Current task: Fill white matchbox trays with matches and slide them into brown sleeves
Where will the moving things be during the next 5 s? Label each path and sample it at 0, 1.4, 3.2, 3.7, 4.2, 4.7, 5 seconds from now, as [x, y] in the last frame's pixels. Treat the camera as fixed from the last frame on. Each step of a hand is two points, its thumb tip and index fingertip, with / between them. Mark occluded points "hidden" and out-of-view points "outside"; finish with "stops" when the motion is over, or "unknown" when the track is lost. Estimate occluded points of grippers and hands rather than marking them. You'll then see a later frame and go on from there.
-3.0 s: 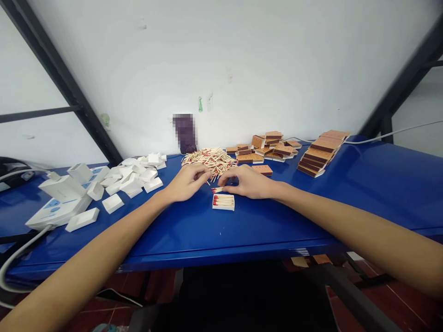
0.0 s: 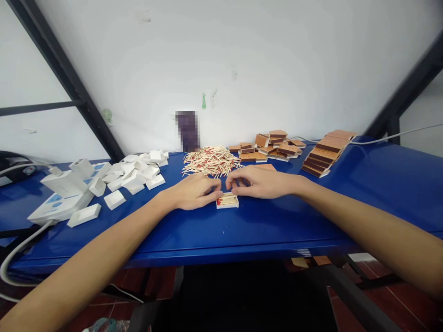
brown matchbox sleeve: [267, 167] [240, 191] [328, 146] hidden hidden hidden hidden
white matchbox tray: hidden hidden hidden hidden hidden [192, 206] [220, 202]
brown matchbox sleeve: hidden hidden [249, 155] [249, 155] [247, 159] [254, 167] [262, 177]
left hand: [223, 194]/[213, 198] [225, 204]/[214, 197] [228, 194]/[221, 198] [182, 166]/[176, 173] [185, 173]/[178, 182] [215, 189]/[209, 197] [223, 183]/[223, 189]
right hand: [231, 194]/[230, 194] [241, 202]/[236, 192] [321, 151]/[318, 149] [266, 159]/[260, 158] [250, 165]/[250, 165] [257, 174]/[251, 168] [261, 177]/[251, 168]

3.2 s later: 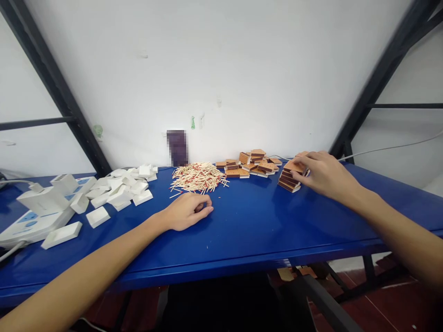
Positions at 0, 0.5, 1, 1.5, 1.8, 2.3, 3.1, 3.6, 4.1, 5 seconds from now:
white matchbox tray: hidden hidden hidden [179, 223] [206, 218] stops
brown matchbox sleeve: [233, 173] [233, 173] [232, 176] [238, 183] [244, 193] [249, 194] stops
left hand: [213, 210]/[207, 214] [172, 182]/[165, 189] [174, 189]/[167, 198] [201, 205]/[196, 213] [208, 199]/[209, 205] [178, 199]/[181, 187] [185, 202]/[188, 203] [195, 200]/[198, 202] [189, 201]/[198, 204] [192, 201]/[204, 202]
right hand: [292, 171]/[290, 169] [247, 177]/[243, 175] [235, 181]/[235, 181] [241, 190]/[235, 185] [244, 194]/[235, 185] [212, 200]/[207, 196] [208, 202]/[198, 205] [207, 202]/[199, 206] [207, 202]/[203, 206] [209, 201]/[204, 202]

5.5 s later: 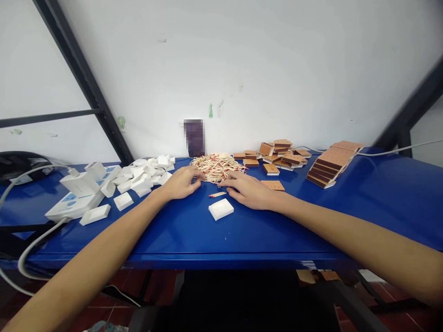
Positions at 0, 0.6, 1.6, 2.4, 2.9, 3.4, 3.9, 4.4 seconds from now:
left hand: [199, 181]/[205, 182] [210, 188]/[221, 188] [212, 187]/[221, 184] [211, 196]/[213, 194] [211, 191]/[211, 193] [204, 194]/[211, 193] [208, 194]/[213, 196] [212, 196]/[212, 195]

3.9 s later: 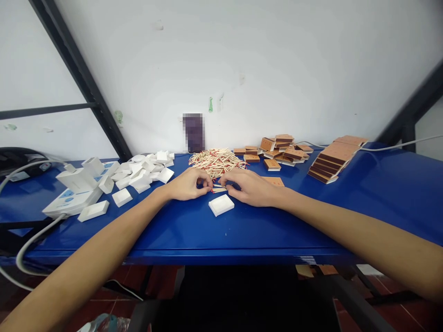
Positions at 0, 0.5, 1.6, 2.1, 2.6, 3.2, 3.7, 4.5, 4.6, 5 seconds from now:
left hand: [207, 190]/[213, 191] [212, 192]/[211, 191] [210, 184]/[208, 183] [213, 180]/[207, 183] [207, 188]/[208, 188] [207, 185]/[211, 185] [205, 182]/[214, 183] [207, 183]/[217, 187] stops
right hand: [228, 187]/[222, 189] [228, 188]/[222, 190] [227, 199]/[222, 200] [232, 181]/[221, 181] [232, 184]/[221, 186] [232, 178]/[226, 180] [229, 181]/[227, 183] [228, 183]/[226, 183] [227, 182]/[226, 182] [230, 180]/[230, 182]

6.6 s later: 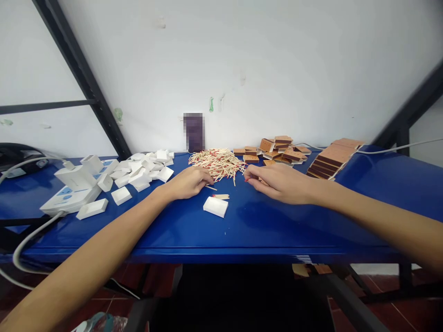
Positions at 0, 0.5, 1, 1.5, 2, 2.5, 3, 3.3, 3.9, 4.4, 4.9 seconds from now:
few red-tipped matches: hidden hidden [211, 183] [217, 184] [217, 183] [219, 186] stops
left hand: [206, 181]/[212, 188] [207, 184]/[214, 190] [197, 180]/[207, 186] [195, 184]/[206, 189] [205, 183]/[208, 185] [218, 187]/[217, 189] [218, 192]/[211, 195] [213, 202]/[212, 203] [210, 187]/[211, 191] [212, 188]/[214, 183] [212, 186]/[214, 186]
right hand: [249, 182]/[250, 185] [233, 183]/[234, 187] [214, 184]/[214, 188] [223, 184]/[216, 189] [222, 184]/[216, 182] [223, 183]/[219, 187] [220, 187]/[218, 190] [225, 187]/[218, 190] [227, 185]/[218, 186] [225, 183]/[222, 188] [224, 183]/[222, 188]

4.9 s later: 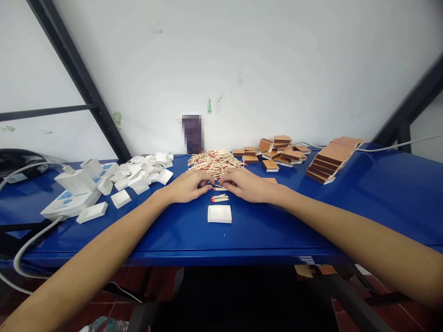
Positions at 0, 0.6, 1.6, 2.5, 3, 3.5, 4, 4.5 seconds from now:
bundle of red-tipped matches: [219, 197] [219, 197] [218, 199] [218, 189] [218, 188] [219, 185] [220, 184] [220, 204]
left hand: [211, 187]/[214, 188] [212, 187]/[213, 190] [212, 190]/[213, 192] [212, 191]/[211, 192] [215, 191]/[211, 191] [217, 187]/[212, 189] [216, 189]/[214, 189] [218, 211]/[211, 213]
right hand: [223, 184]/[222, 189] [222, 186]/[222, 189] [216, 200]/[218, 191] [219, 190]/[218, 191] [221, 189]/[223, 190] [222, 188]/[224, 190] [223, 188]/[224, 190] [222, 206]/[236, 214]

